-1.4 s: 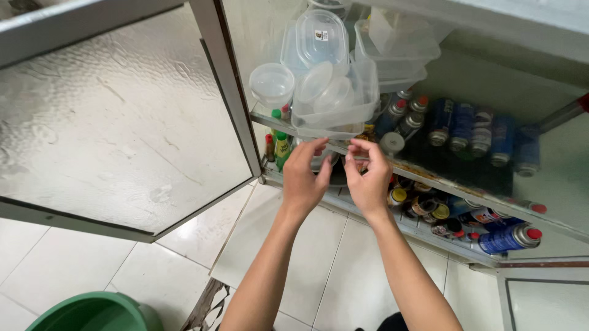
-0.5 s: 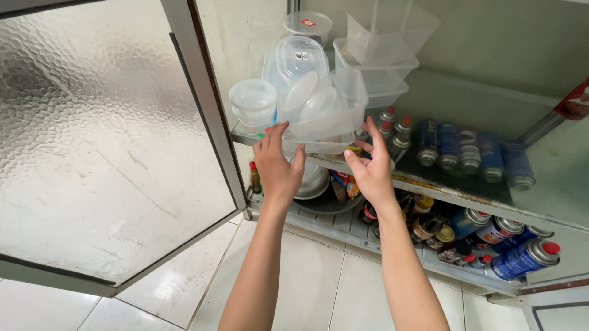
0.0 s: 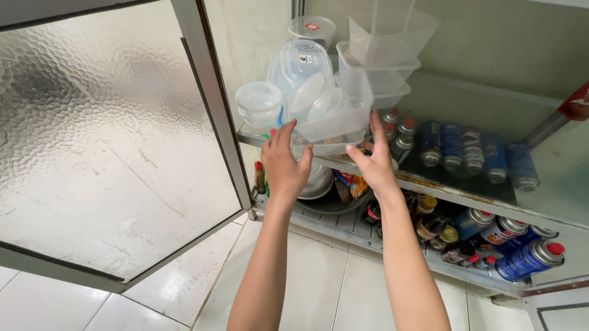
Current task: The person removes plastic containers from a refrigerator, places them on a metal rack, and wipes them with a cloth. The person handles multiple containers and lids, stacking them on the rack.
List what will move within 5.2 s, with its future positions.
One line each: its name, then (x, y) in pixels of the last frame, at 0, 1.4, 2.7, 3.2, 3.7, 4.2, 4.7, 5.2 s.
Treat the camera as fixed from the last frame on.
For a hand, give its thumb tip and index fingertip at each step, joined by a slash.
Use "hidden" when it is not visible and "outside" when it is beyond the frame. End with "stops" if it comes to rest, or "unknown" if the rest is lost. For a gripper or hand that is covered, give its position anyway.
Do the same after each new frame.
deep clear rectangular container: (333, 110) (333, 150) (278, 142) (289, 137) (277, 105) hidden hidden hidden
shallow clear rectangular container: (327, 145) (327, 145) (353, 125) (353, 128) (356, 111) outside hidden hidden
small round lidded plastic tub: (307, 94) (310, 138) (260, 138) (278, 136) (269, 131) outside hidden hidden
small round lidded plastic tub: (326, 106) (330, 151) (280, 142) (294, 140) (287, 124) outside hidden hidden
left hand: (308, 147)/(293, 122) (286, 127)/(295, 118) (248, 138)/(254, 124) (268, 135)/(261, 122) (256, 123)/(247, 113) outside unknown
right hand: (347, 147)/(373, 109) (380, 130)/(372, 132) (368, 146)/(374, 146) (358, 158)/(372, 152) (365, 158)/(381, 157) (275, 143)/(330, 106) unknown

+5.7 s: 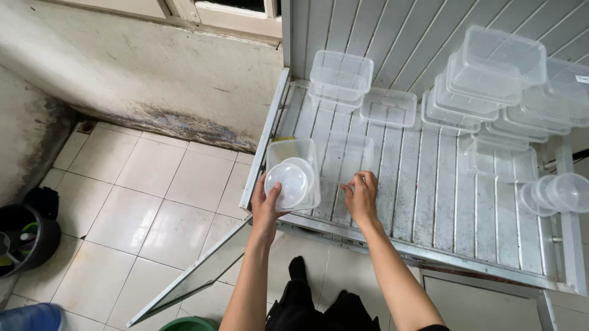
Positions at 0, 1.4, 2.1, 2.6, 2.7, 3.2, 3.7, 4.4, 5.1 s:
deep clear rectangular container: (294, 173) (393, 173) (455, 178) (459, 166) (460, 165) (484, 154) (523, 148) (542, 156) (548, 160)
shallow clear rectangular container: (347, 160) (336, 148) stops
small round lidded plastic tub: (286, 185) (383, 184) (439, 188) (446, 172) (447, 171) (453, 156) (477, 150) (509, 148) (520, 152)
small round lidded plastic tub: (298, 177) (393, 177) (448, 183) (449, 172) (450, 171) (466, 159) (497, 153) (525, 159) (529, 163)
left hand: (278, 184)/(270, 171) (378, 181)/(365, 165) (437, 182)/(425, 164) (447, 201)/(434, 149) (448, 196)/(433, 148) (437, 170)/(425, 155) (461, 156)/(455, 145) (493, 146)/(489, 135) (512, 162)/(506, 136)
right hand: (342, 186)/(351, 185) (410, 189)/(417, 176) (460, 198)/(476, 183) (451, 187)/(461, 173) (452, 188)/(460, 174) (469, 175)/(481, 165) (514, 170)/(521, 162) (566, 164)/(567, 161) (577, 163)/(580, 158)

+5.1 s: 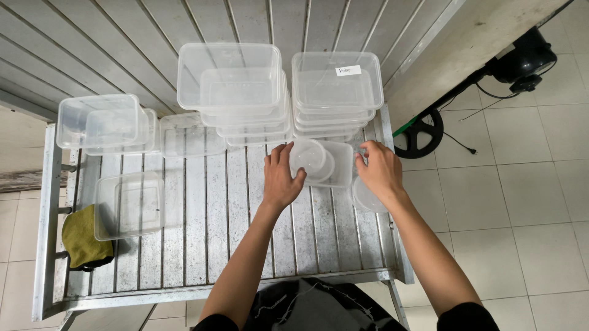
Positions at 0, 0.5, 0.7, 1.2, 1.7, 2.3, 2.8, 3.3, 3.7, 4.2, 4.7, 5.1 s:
small round lidded plastic tub: (306, 157) (308, 158) (308, 158) (309, 160) (332, 167) (356, 188) (369, 196) (375, 194) (370, 193) stops
small round lidded plastic tub: (319, 165) (319, 165) (322, 167) (326, 163) (367, 167) (373, 198) (373, 202) (375, 201) (368, 200) stops
small round lidded plastic tub: (370, 194) (392, 207) (388, 227) (379, 276) (379, 276) (379, 276) (379, 276) (379, 276) (379, 276) (379, 276) (378, 280) (372, 271)
left hand: (302, 171)/(290, 144) (321, 176)/(299, 142) (320, 178)/(299, 143) (322, 179)/(299, 142) (346, 189)/(327, 149) (364, 213)/(356, 169) (377, 225)/(375, 178) (379, 229)/(374, 178) (377, 232)/(365, 184) (365, 247)/(354, 212) (350, 274)/(375, 245) (349, 263)/(370, 238)
right hand: (358, 155)/(363, 147) (335, 161)/(339, 152) (328, 161)/(331, 151) (337, 154)/(336, 147) (385, 159)/(384, 150) (389, 194)/(388, 185) (387, 197)/(388, 189) (399, 205)/(401, 194) (400, 207)/(402, 198) (400, 237)/(403, 226) (377, 302)/(381, 269) (376, 295)/(370, 261)

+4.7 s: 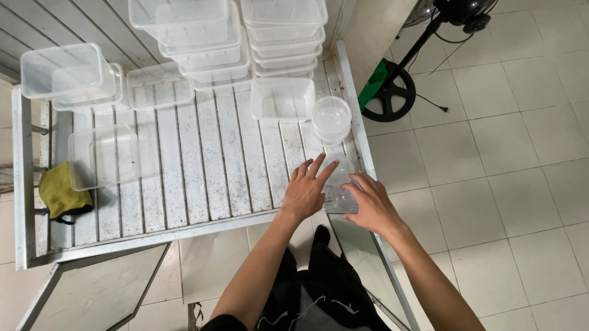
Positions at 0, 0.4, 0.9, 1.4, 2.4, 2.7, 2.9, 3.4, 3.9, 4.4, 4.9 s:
small round lidded plastic tub: (344, 200) (341, 197) (357, 185) (349, 174) (335, 175) (336, 175) stops
small round lidded plastic tub: (334, 175) (328, 174) (325, 175) (309, 173) (321, 176) (330, 170) (334, 168) (344, 172) stops
left hand: (317, 196)/(335, 162) (317, 192)/(333, 164) (326, 193)/(325, 165) (317, 176)/(296, 162) (306, 166)/(304, 170) (314, 167)/(317, 169) (318, 162)/(314, 160) (322, 169)/(313, 165) (274, 215)/(274, 204) (171, 330)/(175, 316) outside
right hand: (344, 216)/(344, 186) (345, 216)/(336, 185) (356, 199)/(358, 166) (354, 163)/(359, 155) (348, 171)/(350, 165) (351, 170)/(349, 160) (355, 166)/(349, 159) (361, 165)/(364, 155) (308, 202)/(304, 193) (212, 308)/(207, 302) (165, 330)/(160, 324)

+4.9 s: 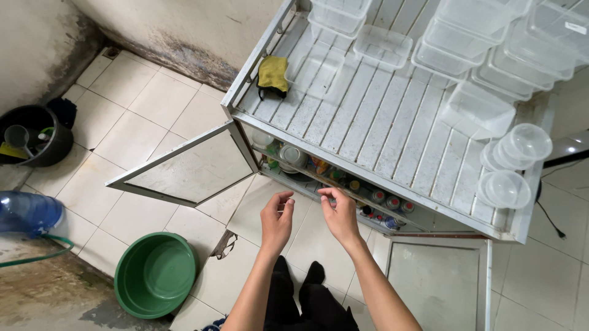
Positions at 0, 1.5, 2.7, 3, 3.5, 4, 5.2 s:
small round lidded plastic tub: hidden (300, 155) (306, 170) (311, 175) (321, 174) (346, 171) outside
small round lidded plastic tub: hidden (299, 162) (299, 172) (301, 173) (298, 175) (301, 175) (520, 167)
left hand: (291, 200)/(292, 194) (297, 172)/(293, 161) (303, 178)/(294, 162) (306, 181)/(295, 164) (300, 187)/(289, 163) (315, 199)/(287, 149) (531, 202)/(525, 127)
right hand: (323, 196)/(320, 190) (303, 167)/(316, 152) (300, 176)/(309, 165) (305, 182)/(314, 170) (316, 184)/(324, 170) (337, 195)/(352, 167) (567, 209)/outside

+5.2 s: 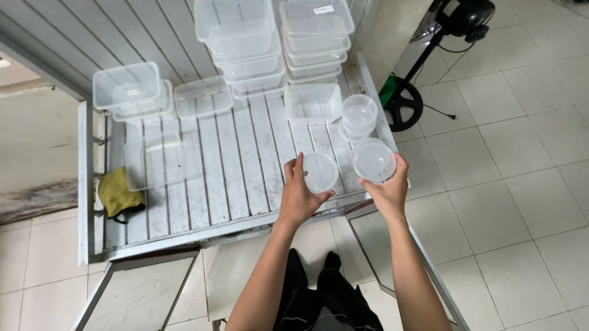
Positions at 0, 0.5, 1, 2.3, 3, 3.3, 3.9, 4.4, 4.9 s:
small round lidded plastic tub: (374, 161) (382, 147) (387, 145) (376, 147) (376, 147) (376, 147) hidden hidden hidden
small round lidded plastic tub: (318, 173) (368, 143) (382, 137) (381, 141) (381, 141) (381, 141) hidden hidden hidden
left hand: (333, 196)/(298, 152) (381, 163)/(350, 122) (393, 158)/(373, 114) (263, 241)/(234, 207) (196, 302)/(184, 287) (198, 307)/(189, 294) (211, 267)/(204, 259) (239, 225)/(237, 219) (242, 218)/(239, 213)
right hand: (360, 180)/(395, 154) (371, 163)/(400, 135) (377, 156)/(394, 128) (297, 224)/(308, 188) (232, 266)/(225, 255) (236, 274)/(229, 265) (230, 252)/(225, 245) (246, 217)/(244, 212) (250, 211)/(249, 204)

